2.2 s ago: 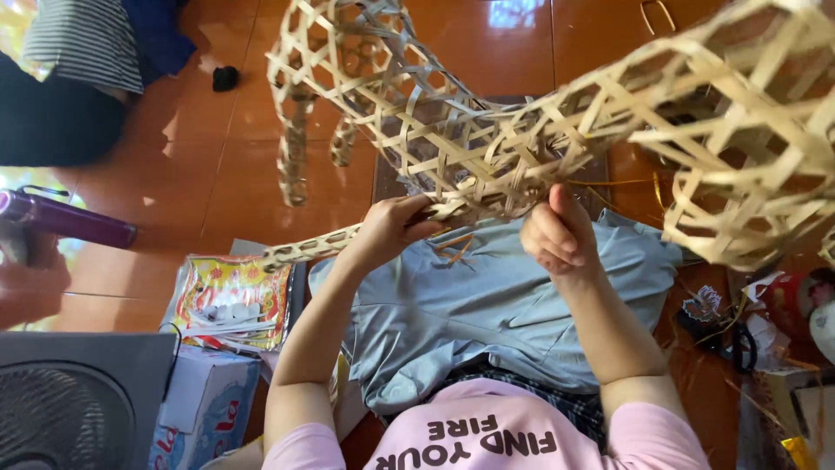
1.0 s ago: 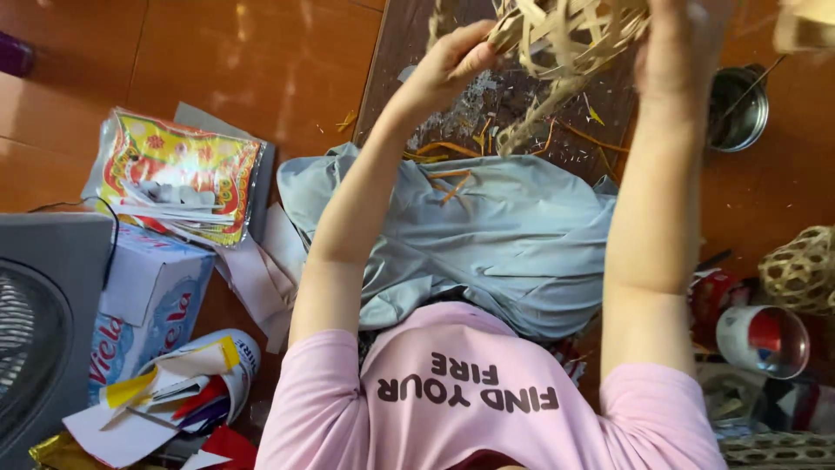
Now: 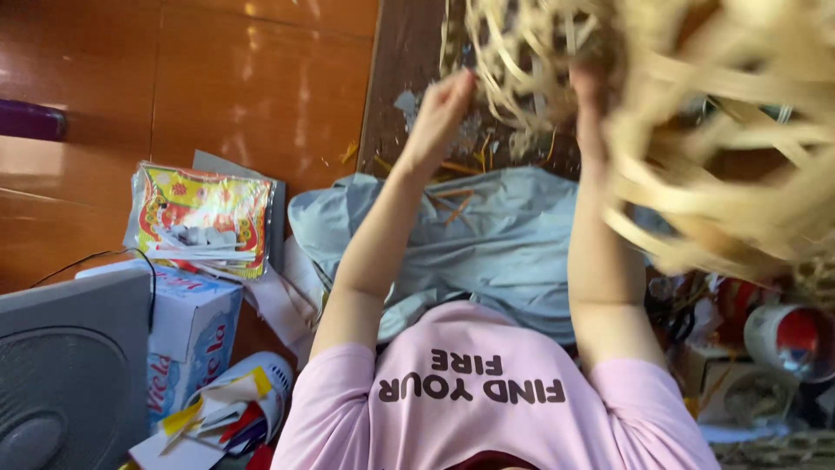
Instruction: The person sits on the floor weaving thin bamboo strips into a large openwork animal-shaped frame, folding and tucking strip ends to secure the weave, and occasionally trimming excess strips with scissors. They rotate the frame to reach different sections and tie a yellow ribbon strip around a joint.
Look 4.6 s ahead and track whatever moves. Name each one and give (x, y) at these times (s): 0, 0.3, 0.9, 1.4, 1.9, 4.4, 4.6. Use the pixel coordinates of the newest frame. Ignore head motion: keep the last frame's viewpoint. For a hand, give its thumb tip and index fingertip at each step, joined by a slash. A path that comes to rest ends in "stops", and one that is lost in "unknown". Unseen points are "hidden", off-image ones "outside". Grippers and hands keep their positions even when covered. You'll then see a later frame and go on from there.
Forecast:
woven bamboo animal frame: (541, 52) (530, 64) (537, 68) (495, 103) (537, 38) (469, 107) (362, 113)
left hand: (468, 76)/(489, 86) (462, 38)/(479, 53) (483, 52)/(501, 53) (428, 56)/(447, 58) (441, 26)/(457, 50) (465, 89)/(468, 97) (426, 78)/(416, 92)
right hand: (603, 76)/(631, 41) (583, 88)/(609, 59) (636, 116)/(658, 87) (614, 128)/(634, 97) (536, 100)/(557, 60) unknown

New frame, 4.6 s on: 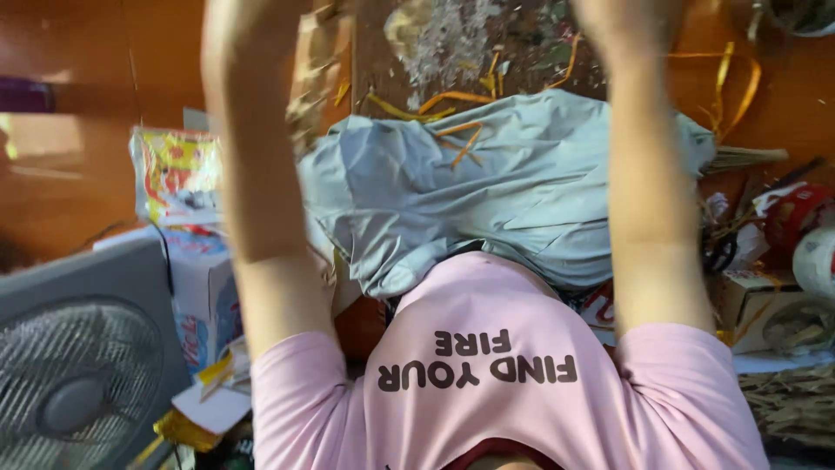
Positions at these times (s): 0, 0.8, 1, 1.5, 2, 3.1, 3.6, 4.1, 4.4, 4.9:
woven bamboo animal frame: (320, 46) (313, 162) (313, 168) (303, 172) (316, 171) (344, 164) (334, 161) (331, 165) (335, 165) (340, 164)
short yellow ribbon strip: hidden (432, 101) (435, 124) (400, 214) (400, 208) hidden (383, 196) (387, 191) (376, 203) (391, 195)
left hand: (385, 3)/(376, 24) (344, 203)/(359, 209) (359, 203)/(372, 207) (370, 211)/(335, 176) (393, 221)/(392, 210) (381, 216)/(378, 203) (369, 204)/(364, 207) (396, 209)/(389, 198) (395, 206)/(387, 194) (395, 200)/(387, 198)
right hand: (500, 48)/(494, 32) (443, 116)/(442, 112) (465, 140)/(457, 133) (449, 219)/(453, 207) (408, 222)/(403, 205) (405, 208)/(394, 203) (400, 198)/(396, 193) (394, 205)/(386, 201) (389, 204)/(375, 198) (398, 198)/(397, 192)

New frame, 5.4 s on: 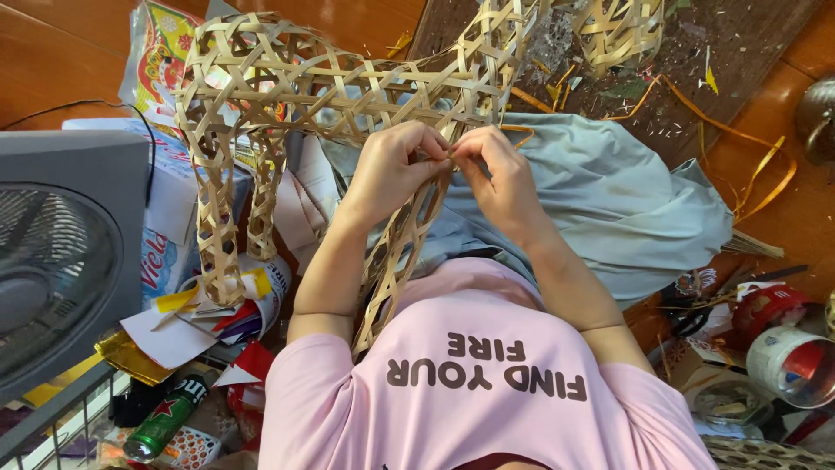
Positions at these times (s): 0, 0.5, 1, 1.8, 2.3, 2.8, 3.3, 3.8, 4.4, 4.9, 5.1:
woven bamboo animal frame: (404, 97) (400, 95) (394, 93) (396, 92) (410, 90) (419, 97) (428, 93) (429, 87) (421, 69) (428, 74) (430, 72)
short yellow ribbon strip: (450, 154) (452, 155) (449, 155) (445, 155) (453, 157) (463, 156) (466, 150) (472, 153) (464, 126) stops
left hand: (446, 166)/(438, 159) (451, 161)/(438, 153) (445, 163)/(443, 152) (431, 161)/(420, 159) (437, 155)/(430, 155) (457, 163)/(448, 158) (459, 163)/(457, 153) (464, 160)/(460, 153) (456, 145)/(450, 139) (464, 142)/(476, 128) (466, 144)/(474, 128)
right hand: (456, 159)/(463, 153) (457, 157)/(462, 151) (454, 158)/(458, 146) (459, 152)/(466, 151) (470, 162)/(478, 161) (467, 174)/(472, 170) (471, 159)/(472, 145) (474, 153)/(477, 148) (472, 144)/(476, 134) (468, 128)/(468, 115) (470, 136)/(465, 124)

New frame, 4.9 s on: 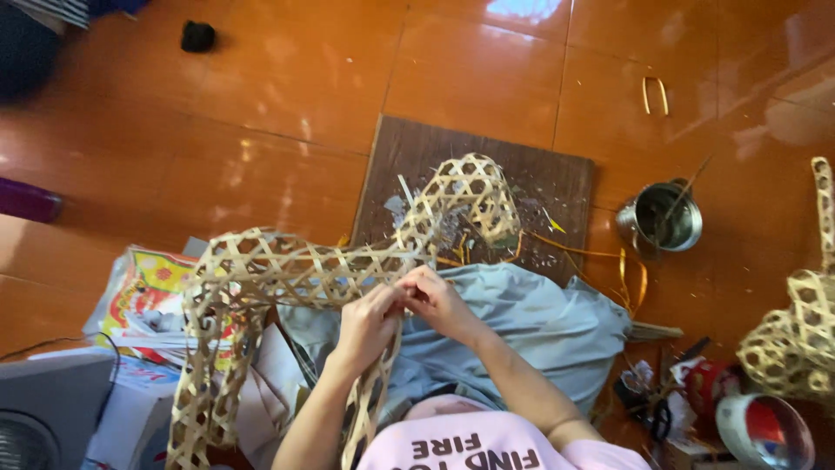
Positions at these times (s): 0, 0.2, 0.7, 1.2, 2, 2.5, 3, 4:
woven bamboo animal frame: (365, 272) (366, 270) (365, 271) (358, 262) (347, 39) (392, 135) (394, 145) (388, 144)
short yellow ribbon strip: (400, 302) (400, 302) (401, 303) (397, 297) (414, 142) hidden hidden hidden
left hand: (398, 307)/(402, 295) (399, 307)/(400, 295) (389, 309)/(384, 305) (395, 270)/(386, 246) (451, 73)/outside (424, 185)/(398, 138) (393, 174)/(377, 152) (414, 148)/(408, 138)
right hand: (402, 301)/(399, 292) (405, 306)/(399, 298) (413, 296)/(417, 294) (418, 335)/(416, 332) (401, 254)/(414, 204) (444, 223)/(444, 200) (432, 184)/(432, 154) (422, 195)/(430, 155)

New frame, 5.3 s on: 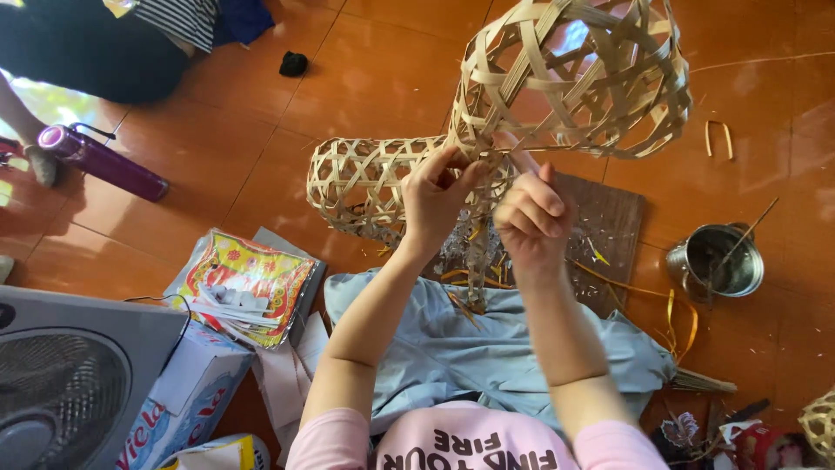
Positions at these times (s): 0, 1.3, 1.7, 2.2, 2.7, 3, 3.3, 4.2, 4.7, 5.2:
woven bamboo animal frame: (450, 159) (474, 186) (474, 186) (474, 186) (474, 186) (474, 186) (474, 186) (459, 158) (455, 148) (459, 150)
long yellow ribbon strip: hidden hidden hidden (618, 263) (616, 320) (498, 263) (489, 266) (489, 180) (481, 175) (488, 144)
left hand: (480, 164)/(467, 158) (455, 309)/(459, 306) (463, 324)/(466, 320) (518, 451)/(526, 439) (493, 293)/(497, 282) (442, 252)/(445, 251) (482, 281)/(484, 272) (461, 165)/(454, 141) (475, 140)/(474, 154) (476, 148)/(484, 145)
right hand: (553, 162)/(499, 133) (607, 304)/(611, 304) (611, 304)/(611, 303) (609, 277)/(610, 276) (515, 295)/(518, 290) (528, 278)/(528, 282) (516, 250)/(506, 254) (509, 184)/(509, 180) (499, 181)/(497, 177) (506, 126)/(505, 128)

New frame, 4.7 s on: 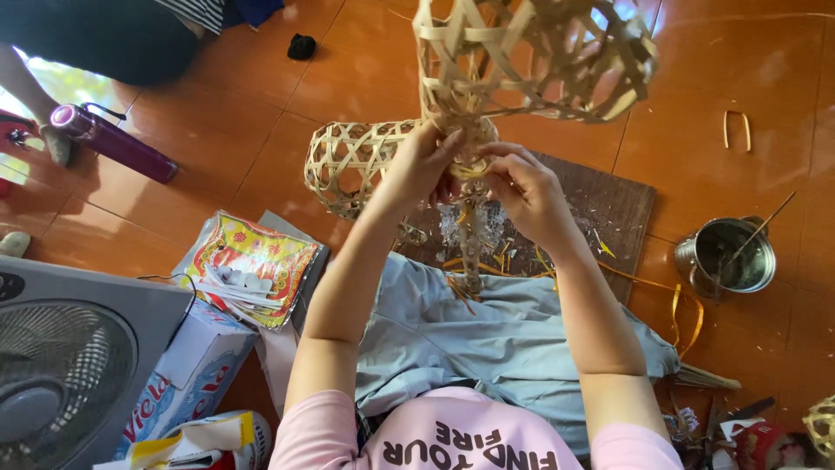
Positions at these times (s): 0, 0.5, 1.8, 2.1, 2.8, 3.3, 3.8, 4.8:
woven bamboo animal frame: (444, 141) (447, 143) (443, 147) (458, 145) (455, 150) (461, 155) (461, 158) (450, 155)
long yellow ribbon strip: (470, 170) (477, 137) (493, 145) (525, 160) (534, 272) (566, 333) (537, 278) (504, 249)
left hand: (463, 133)/(463, 147) (465, 142)/(475, 138) (461, 144)/(471, 147) (465, 145)/(471, 157) (464, 151)/(465, 160) (466, 153)/(468, 160) (466, 158)/(471, 168) (463, 159)/(475, 164)
right hand: (487, 176)/(485, 172) (495, 120)/(494, 122) (493, 166)/(495, 150) (514, 170)/(522, 146) (508, 209)/(510, 213) outside (533, 194)/(538, 200) (475, 177)/(463, 151)

